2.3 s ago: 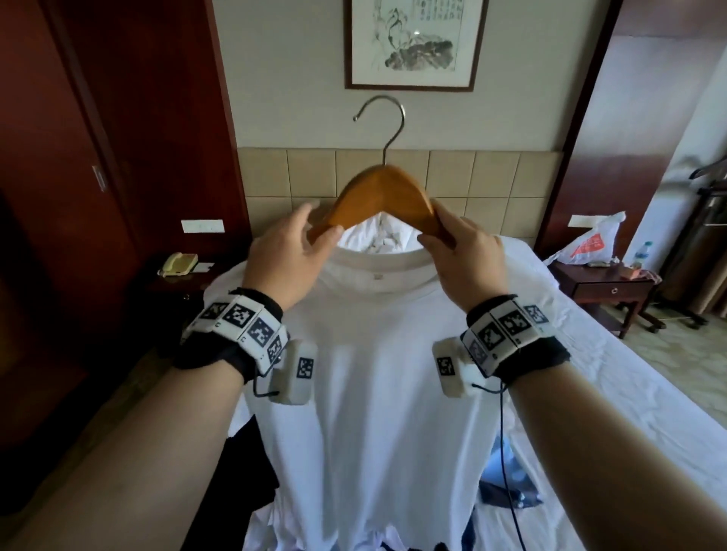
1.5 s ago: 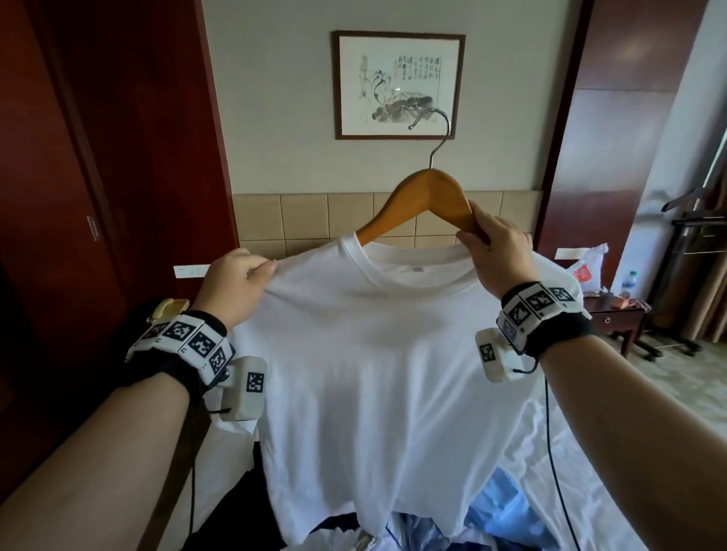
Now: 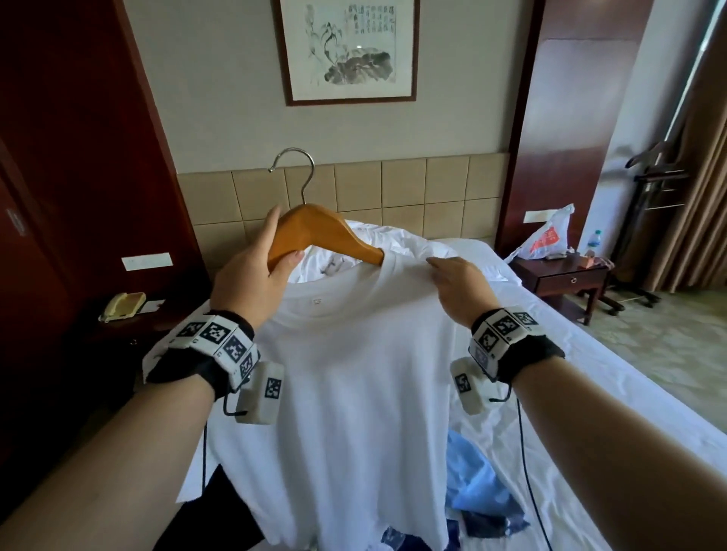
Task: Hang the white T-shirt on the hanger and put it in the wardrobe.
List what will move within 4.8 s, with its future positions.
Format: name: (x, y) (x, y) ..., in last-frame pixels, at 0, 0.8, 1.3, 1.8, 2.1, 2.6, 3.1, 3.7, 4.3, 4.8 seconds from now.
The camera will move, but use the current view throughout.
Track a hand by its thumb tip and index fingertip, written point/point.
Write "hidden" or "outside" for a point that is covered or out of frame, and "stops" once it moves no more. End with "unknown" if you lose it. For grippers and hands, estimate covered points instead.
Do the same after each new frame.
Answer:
plain white T-shirt: (346, 392) (319, 391) (377, 387) (351, 435) (348, 434) (397, 437) (439, 433) outside outside hidden
wooden hanger: (309, 225) (308, 229) (380, 198) (353, 255) (352, 261) (403, 254) (407, 241) (108, 327) outside hidden
left hand: (297, 248)/(271, 204) (294, 252)/(273, 203) (259, 285)/(250, 262) (301, 304)/(286, 272) (308, 305)/(295, 282) (353, 302)/(333, 276) (369, 296)/(337, 260) (32, 446)/outside unknown
right hand: (436, 275)/(428, 270) (392, 255)/(398, 220) (405, 234)/(416, 190) (384, 292)/(382, 256) (382, 293)/(389, 254) (446, 301)/(453, 271) (474, 290)/(472, 257) (246, 348)/(230, 316) outside unknown

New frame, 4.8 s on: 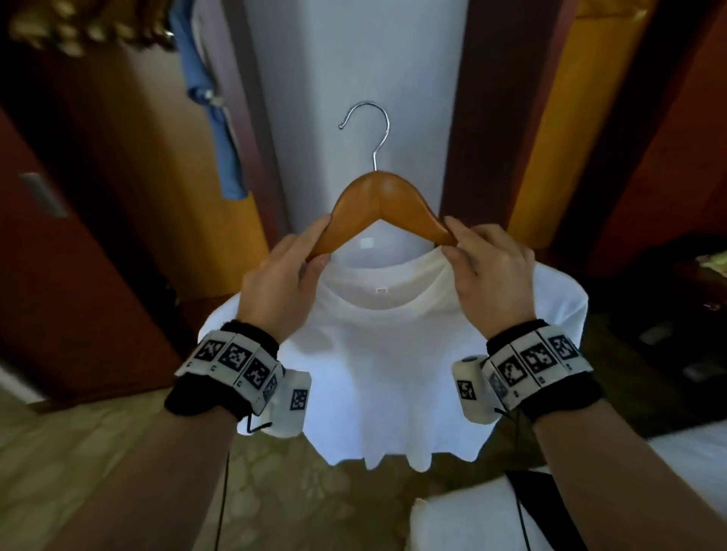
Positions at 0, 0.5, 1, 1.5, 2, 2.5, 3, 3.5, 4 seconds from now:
plain white T-shirt: (381, 369) (249, 351) (127, 311) (124, 258) (151, 191) (151, 151) (168, 146) (174, 142) (151, 108)
wooden hanger: (377, 197) (211, 165) (89, 151) (109, 153) (142, 118) (146, 79) (157, 58) (159, 43) (128, 9)
left hand: (322, 256)/(322, 216) (149, 233)/(138, 186) (39, 205)/(28, 168) (72, 188)/(65, 164) (114, 141)/(108, 120) (143, 96)/(131, 69) (176, 80)/(158, 44) (179, 60)/(164, 27) (161, 34)/(165, 22)
right hand: (448, 250)/(447, 224) (294, 215)/(287, 193) (162, 190)/(166, 174) (158, 181)/(161, 171) (176, 141)/(182, 134) (168, 105)/(174, 94) (181, 106)/(187, 86) (167, 101)/(180, 79) (149, 66)/(160, 44)

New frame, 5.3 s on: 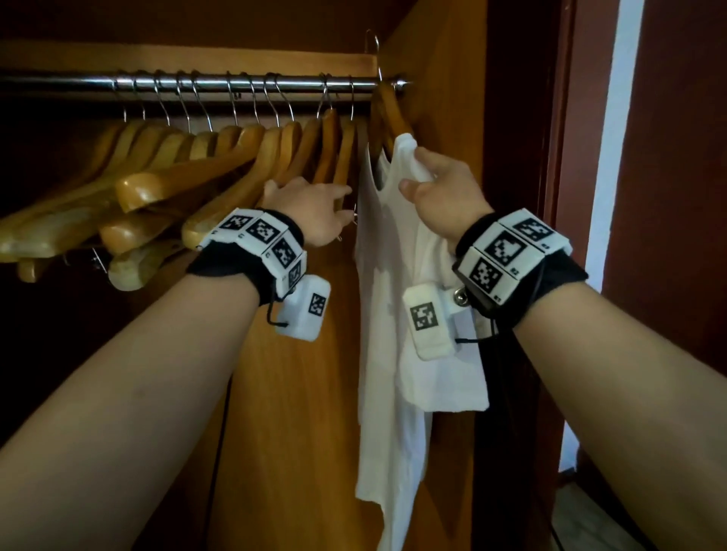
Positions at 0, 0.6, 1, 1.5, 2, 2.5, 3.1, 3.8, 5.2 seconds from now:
plain white T-shirt: (398, 312) (420, 305) (427, 293) (413, 302) (400, 332) (389, 310) (412, 343) stops
wooden hanger: (386, 110) (399, 111) (403, 110) (401, 106) (381, 100) (375, 132) stops
wooden hanger with metal clips: (345, 153) (364, 139) (371, 147) (349, 138) (342, 134) (338, 137) (351, 146) (363, 150) (417, 236)
bunch of empty wooden hangers: (199, 182) (222, 182) (223, 182) (197, 179) (190, 174) (189, 175) (204, 175) (218, 173) (204, 195)
left hand: (352, 207)/(347, 187) (373, 191)/(365, 194) (381, 183)/(359, 165) (347, 174)/(339, 159) (346, 170)/(339, 155) (339, 168)/(331, 157) (334, 153)/(363, 173) (346, 184)/(330, 174) (446, 293)/(417, 276)
right hand: (401, 175)/(420, 141) (416, 189)/(433, 153) (419, 189)/(436, 154) (421, 183)/(437, 150) (391, 158)/(403, 129) (388, 172)/(398, 162) (366, 144)/(364, 136) (380, 193)/(375, 188) (500, 393)/(507, 336)

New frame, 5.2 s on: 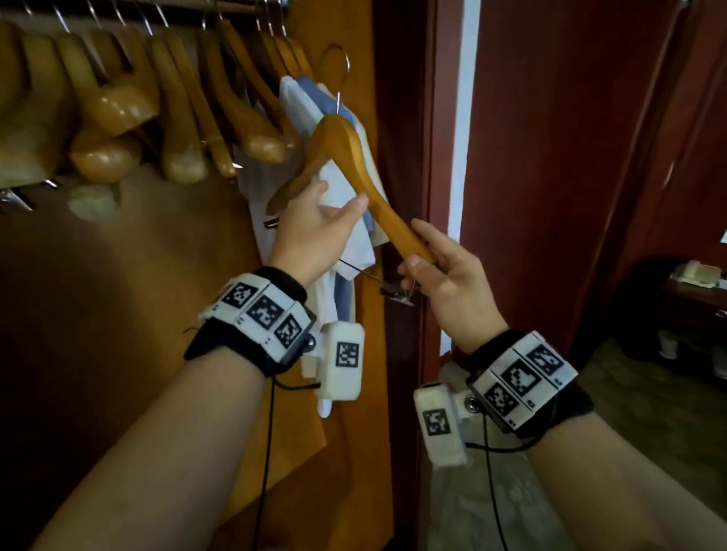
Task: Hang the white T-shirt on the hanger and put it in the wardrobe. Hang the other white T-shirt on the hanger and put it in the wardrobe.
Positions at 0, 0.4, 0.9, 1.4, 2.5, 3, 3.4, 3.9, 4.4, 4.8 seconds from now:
wooden hanger with metal clips: (341, 148) (574, 211) outside outside hidden hidden hidden hidden outside outside
left hand: (368, 193)/(339, 187) (630, 267)/(543, 224) outside outside unknown
right hand: (411, 258)/(412, 219) (707, 353)/(696, 310) outside unknown

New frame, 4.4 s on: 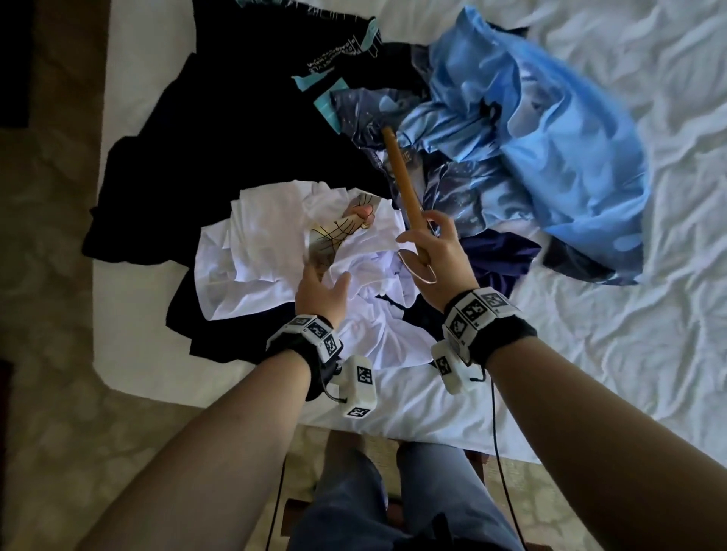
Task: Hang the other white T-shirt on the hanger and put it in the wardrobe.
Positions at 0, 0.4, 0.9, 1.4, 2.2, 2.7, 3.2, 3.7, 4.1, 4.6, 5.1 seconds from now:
wooden hanger with metal clips: (418, 227) (407, 228) (406, 230) (470, 212) hidden hidden hidden hidden hidden hidden hidden
white printed T-shirt: (318, 261) (322, 266) (334, 268) (323, 250) (107, 408) (369, 493) (518, 388) hidden hidden hidden hidden
left hand: (346, 273)/(321, 261) (344, 262)/(347, 248) (333, 230)/(339, 231) (241, 175)/(258, 158) unknown
right hand: (405, 254)/(398, 244) (383, 265)/(384, 245) (384, 255)/(386, 250) (449, 239)/(448, 232) unknown

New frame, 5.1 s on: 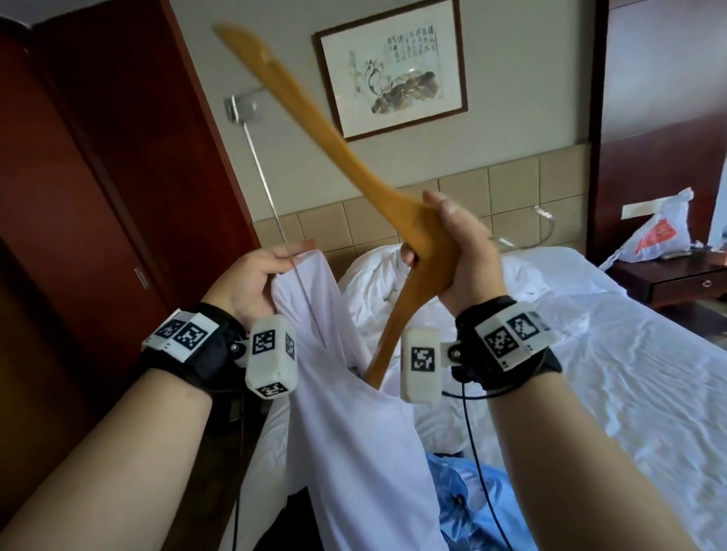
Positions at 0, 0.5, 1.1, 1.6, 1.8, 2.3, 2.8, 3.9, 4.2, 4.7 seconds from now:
wooden hanger with metal clips: (429, 236) (446, 317) (413, 364) (446, 378) (448, 373) (439, 371) (437, 378) (371, 257) (362, 268) (367, 271)
white printed T-shirt: (358, 437) (372, 430) (410, 460) (443, 515) (435, 511) (415, 501) (415, 505) (399, 467) (387, 469) (392, 463)
left hand: (298, 267)/(322, 253) (280, 300)/(286, 282) (333, 306)/(341, 292) (401, 396)/(378, 407) (402, 395)/(379, 403) (351, 398)/(360, 394) (356, 403)/(366, 396) (344, 295)/(332, 283) (336, 305)/(325, 284) (338, 309)/(326, 287)
right hand: (437, 206)/(416, 197) (434, 299)/(425, 297) (390, 353)/(388, 355) (425, 364)/(423, 364) (436, 361)/(444, 350) (435, 370)/(440, 352) (434, 376)/(435, 351) (488, 305)/(479, 295) (477, 311)/(475, 306) (457, 309)/(471, 300)

